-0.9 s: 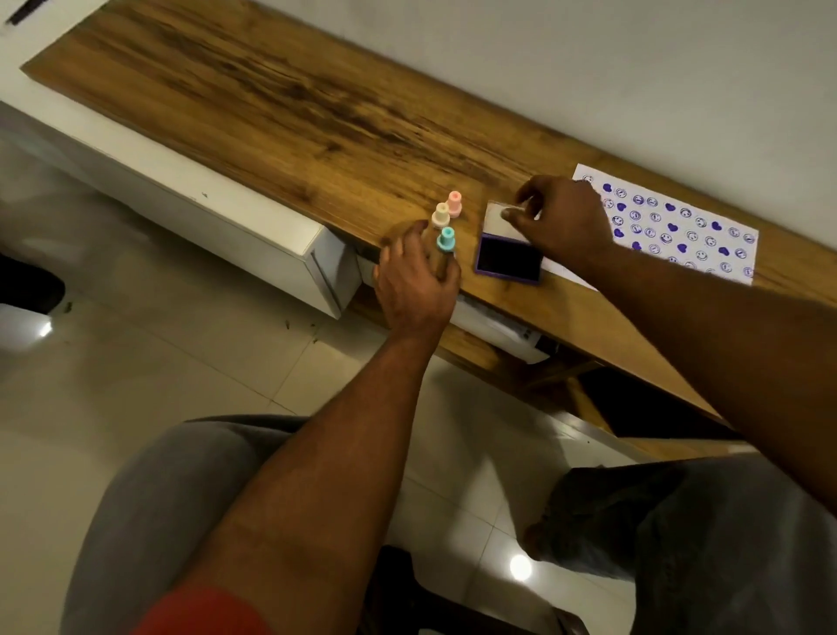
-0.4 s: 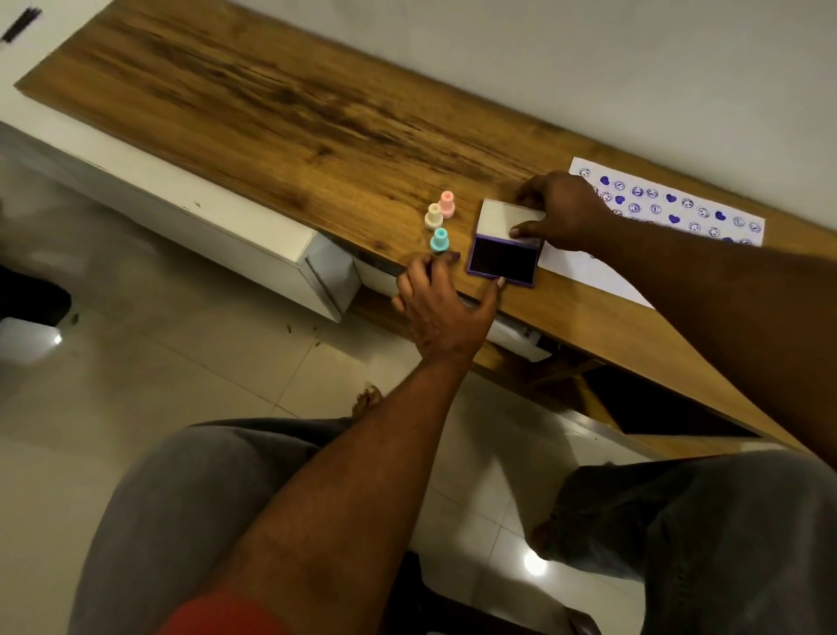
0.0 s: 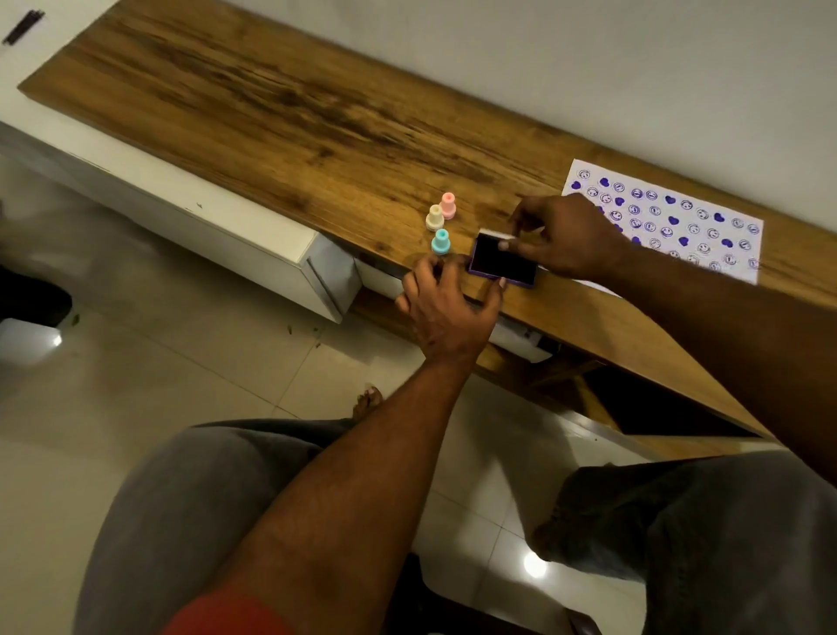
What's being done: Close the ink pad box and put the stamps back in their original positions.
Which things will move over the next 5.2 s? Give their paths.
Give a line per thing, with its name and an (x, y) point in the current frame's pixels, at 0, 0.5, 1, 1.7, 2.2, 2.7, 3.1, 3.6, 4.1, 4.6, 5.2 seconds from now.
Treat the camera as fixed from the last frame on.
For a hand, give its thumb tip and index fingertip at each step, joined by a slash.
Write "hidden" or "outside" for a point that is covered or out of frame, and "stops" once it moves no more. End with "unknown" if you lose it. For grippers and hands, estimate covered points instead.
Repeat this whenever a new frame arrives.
purple ink pad box with white lid: (502, 258) (500, 260) (511, 255) (492, 243) (520, 161) (538, 133) (529, 132) stops
pink stamp: (449, 206) (449, 206) (449, 206) (449, 206) (449, 206) (449, 206) (449, 206) (446, 203) (500, 122) (510, 116) (509, 107)
left hand: (498, 280)/(461, 264) (491, 292)/(459, 269) (476, 273)/(460, 269) (432, 241)/(423, 242) (422, 202)/(421, 199) (423, 198)/(415, 191) (418, 201)/(413, 191) (418, 208)/(411, 196) (413, 211)/(406, 192) stops
right hand: (502, 245)/(513, 235) (495, 283)/(498, 253) (488, 269)/(504, 225) (467, 259)/(518, 211) (501, 205)/(519, 146) (522, 178)/(538, 119) (520, 135)/(543, 95) (447, 207)/(438, 196) (500, 127)/(508, 122) (510, 121)/(519, 112) (444, 212)/(419, 200)

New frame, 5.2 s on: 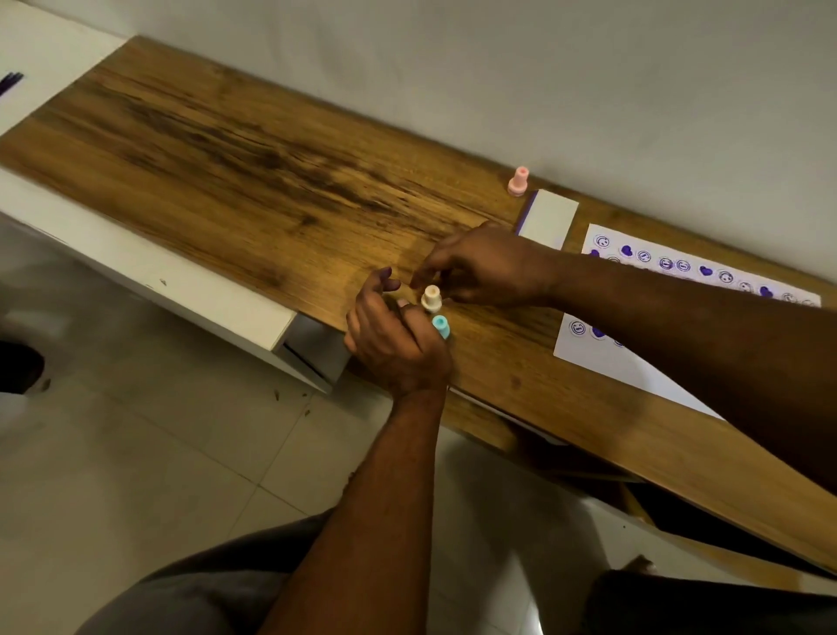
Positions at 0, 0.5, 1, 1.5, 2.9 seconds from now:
cream stamp: (432, 299) (432, 281) (505, 197) stops
teal stamp: (441, 327) (441, 327) (441, 327) (441, 327) (491, 220)
right hand: (442, 294)/(413, 280) (436, 285)/(421, 272) (497, 205)/(530, 202) (483, 239)/(496, 224) (481, 233)/(500, 212)

